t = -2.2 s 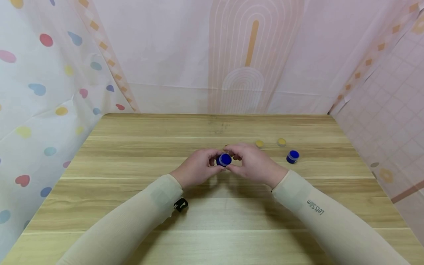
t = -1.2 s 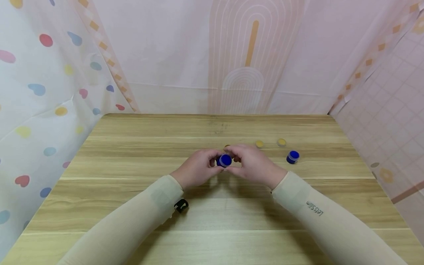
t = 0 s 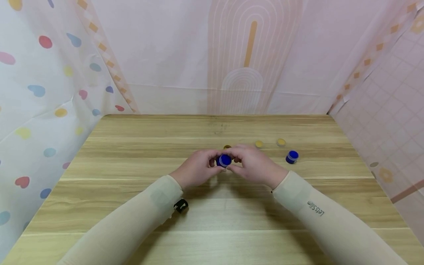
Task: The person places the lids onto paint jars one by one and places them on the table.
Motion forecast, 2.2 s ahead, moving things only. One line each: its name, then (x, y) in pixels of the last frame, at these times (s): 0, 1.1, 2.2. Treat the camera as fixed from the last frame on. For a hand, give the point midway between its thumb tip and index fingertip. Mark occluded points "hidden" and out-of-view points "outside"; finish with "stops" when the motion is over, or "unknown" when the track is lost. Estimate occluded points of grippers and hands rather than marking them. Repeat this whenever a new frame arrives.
blue paint jar: (221, 161) (222, 162) (246, 158)
blue jar lid: (226, 160) (226, 161) (249, 154)
left hand: (216, 163) (217, 165) (207, 159)
right hand: (214, 161) (214, 164) (237, 157)

